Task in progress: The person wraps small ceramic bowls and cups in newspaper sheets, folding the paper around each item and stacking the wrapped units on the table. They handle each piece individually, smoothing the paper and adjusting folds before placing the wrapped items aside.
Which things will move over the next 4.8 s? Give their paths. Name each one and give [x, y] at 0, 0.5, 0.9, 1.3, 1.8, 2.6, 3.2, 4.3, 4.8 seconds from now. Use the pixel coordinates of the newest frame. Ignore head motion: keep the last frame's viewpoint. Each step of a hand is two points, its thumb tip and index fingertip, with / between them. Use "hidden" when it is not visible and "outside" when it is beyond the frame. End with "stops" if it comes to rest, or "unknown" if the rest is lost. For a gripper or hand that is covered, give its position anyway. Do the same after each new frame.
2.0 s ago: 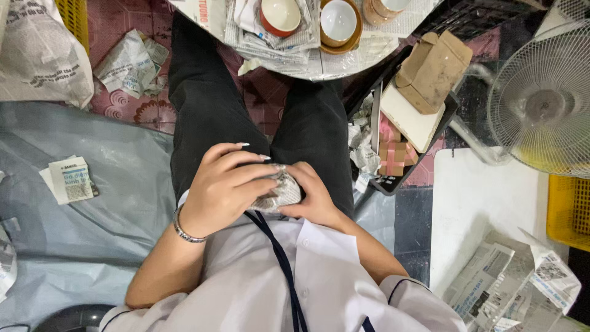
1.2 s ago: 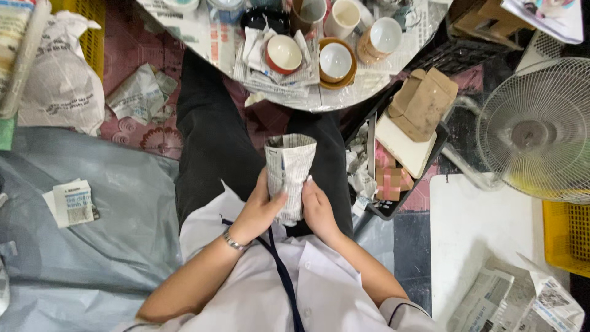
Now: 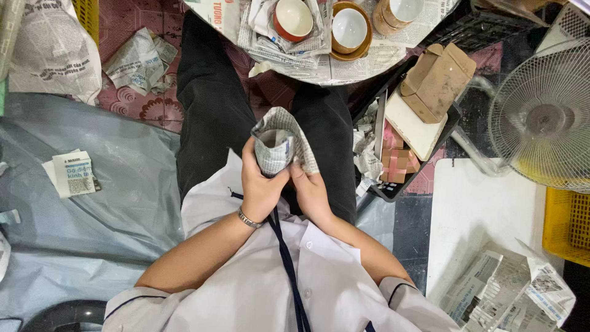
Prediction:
pink ceramic cup: hidden hidden hidden [276, 163] [268, 160] outside outside outside outside
newspaper sheet with blue headline: [280, 143] [280, 147] [281, 154] [315, 178] [397, 170] [323, 149] [308, 135] [301, 133] [332, 149]
left hand: [292, 164]/[261, 134] [281, 164]/[261, 134] [248, 152]/[266, 137] [245, 151]/[273, 147] [258, 155]/[281, 136] outside outside outside [344, 158]/[351, 152]
right hand: [296, 166]/[286, 165] [313, 160]/[305, 148] [325, 158]/[319, 146] [367, 163]/[355, 155] [464, 182]/[457, 171] [389, 141]/[385, 130] [373, 131]/[370, 121] [369, 129]/[365, 122] [347, 102]/[351, 75]

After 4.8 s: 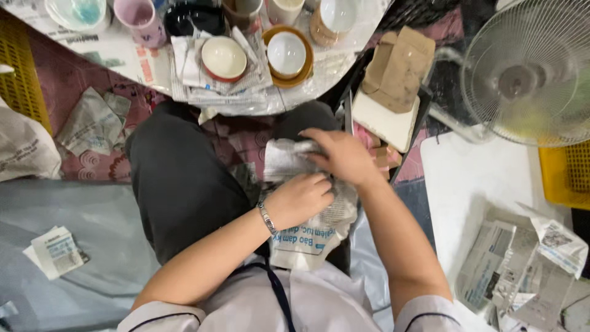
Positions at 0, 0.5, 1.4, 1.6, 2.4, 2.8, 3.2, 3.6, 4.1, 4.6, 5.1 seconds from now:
newspaper sheet with blue headline: [309, 205] [317, 194] [316, 198] [318, 193] [309, 194] [310, 188] [306, 189] [310, 189] [309, 186] [311, 185] [314, 196]
left hand: [323, 209]/[328, 201] [332, 219]/[342, 186] [261, 219]/[292, 212] [281, 231]/[294, 219] [278, 188]/[279, 191] [286, 185]/[266, 159] [337, 223]/[338, 184] [332, 216]/[334, 180] [329, 216]/[327, 171] [329, 216]/[326, 171] [329, 227]/[327, 183]
right hand: [311, 156]/[307, 131] [362, 148]/[369, 132] [353, 224]/[345, 220] [356, 209]/[355, 207] [345, 194]/[343, 189] [346, 187]/[341, 190] [343, 191]/[343, 191] [352, 188]/[352, 192] [355, 185]/[357, 181] [344, 199]/[345, 203] [343, 209]/[340, 215]

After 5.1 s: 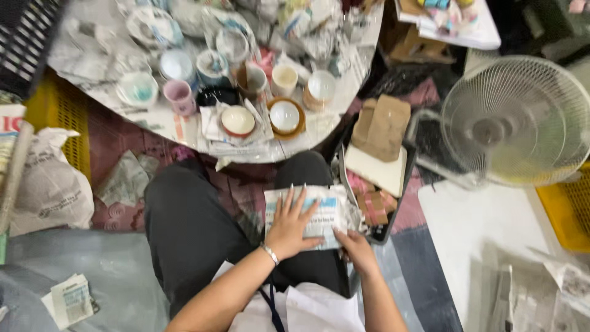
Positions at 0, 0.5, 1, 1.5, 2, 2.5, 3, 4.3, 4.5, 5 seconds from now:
newspaper sheet with blue headline: [309, 217] [315, 234] [332, 256] [328, 240] [319, 220] [309, 220] [270, 171] [240, 119] [239, 116] [219, 113]
red bowl with cream interior: [238, 122] [238, 122] [238, 122] [238, 122] [238, 122] [238, 122] [238, 122] [281, 124] [269, 122] [241, 119]
left hand: [321, 242]/[318, 202] [306, 264]/[325, 245] [299, 268]/[325, 266] [296, 264]/[322, 257] [299, 216]/[291, 226] [294, 218]/[280, 217] [253, 185]/[251, 180] [227, 143]/[216, 136] [230, 142]/[218, 134] [220, 131]/[207, 124]
right hand: [336, 230]/[334, 238] [318, 260]/[309, 279] [357, 273]/[366, 246] [348, 271]/[348, 241] [339, 222]/[340, 231] [329, 217]/[340, 222] [318, 180]/[319, 180] [277, 147]/[281, 142] [268, 146]/[267, 144] [254, 146]/[245, 132]

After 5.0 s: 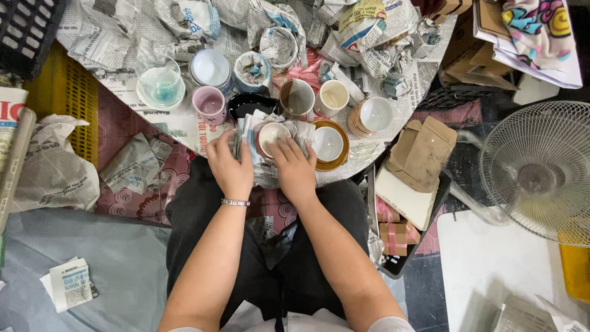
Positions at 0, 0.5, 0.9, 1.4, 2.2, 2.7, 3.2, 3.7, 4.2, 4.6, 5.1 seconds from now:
newspaper sheet with light blue panel: [252, 72] [252, 72] [252, 72] [252, 72] [267, 59] [273, 186] [274, 175] [268, 171] [271, 175] [272, 174] [283, 183]
left hand: [245, 142]/[231, 133] [275, 195]/[268, 199] [284, 208]/[275, 194] [290, 211]/[285, 201] [294, 223]/[273, 220] [268, 202]/[277, 153] [280, 187]/[271, 147] [265, 174]/[265, 144] [277, 187]/[261, 138] [266, 177]/[266, 146] [260, 177]/[265, 161]
right hand: [279, 161]/[272, 145] [282, 181]/[279, 161] [281, 184]/[280, 179] [267, 150]/[261, 136] [259, 79]/[268, 77] [287, 214]/[285, 206] [277, 201]/[280, 175] [273, 199]/[290, 178] [287, 187]/[292, 170] [311, 175]/[315, 172] [334, 169]/[335, 169]

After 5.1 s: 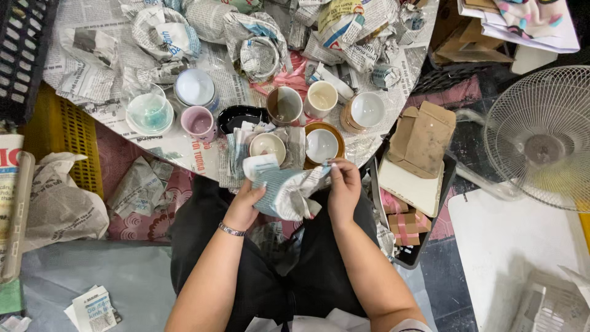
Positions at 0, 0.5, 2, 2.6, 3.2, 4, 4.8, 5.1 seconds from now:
newspaper sheet with light blue panel: [286, 189] [272, 186] [279, 185] [285, 185] [226, 140] [240, 137] [285, 205] [327, 223]
cream ceramic cup: hidden hidden hidden hidden [355, 111] [334, 85] [320, 88] [320, 88]
left hand: [262, 187]/[265, 169] [240, 186]/[259, 173] [252, 178]/[254, 159] [249, 187]/[235, 151] [216, 184]/[219, 172] [234, 180]/[232, 164] [291, 218]/[289, 188] [300, 235]/[295, 204]
right hand: [334, 169]/[335, 168] [296, 211]/[305, 203] [291, 188]/[293, 175] [321, 176]/[317, 165] [367, 113]/[367, 99] [349, 87]/[352, 79] [308, 246]/[300, 223] [331, 269]/[331, 253]

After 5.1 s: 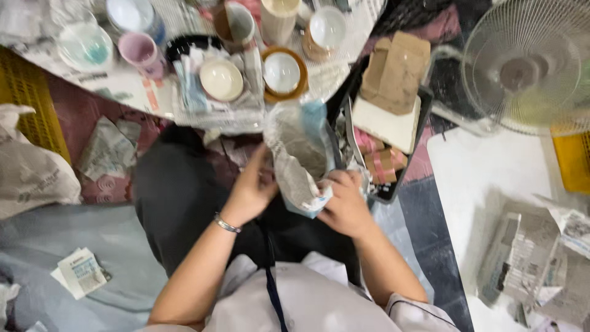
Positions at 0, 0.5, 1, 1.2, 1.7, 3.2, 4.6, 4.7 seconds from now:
newspaper sheet with light blue panel: [301, 157] [306, 213] [317, 197] [317, 202] [315, 200] [310, 177] [315, 173] [325, 168]
left hand: [278, 179]/[270, 147] [301, 220]/[301, 209] [319, 229]/[329, 193] [297, 225]/[306, 192] [289, 232]/[301, 219] [271, 177]/[264, 162] [337, 219]/[338, 168] [337, 227]/[344, 184]
right hand: [312, 209]/[309, 191] [337, 239]/[329, 227] [360, 209]/[349, 205] [365, 217]/[351, 204] [351, 216]/[345, 205] [350, 167]/[357, 166] [350, 184]/[356, 178] [356, 192]/[360, 186]

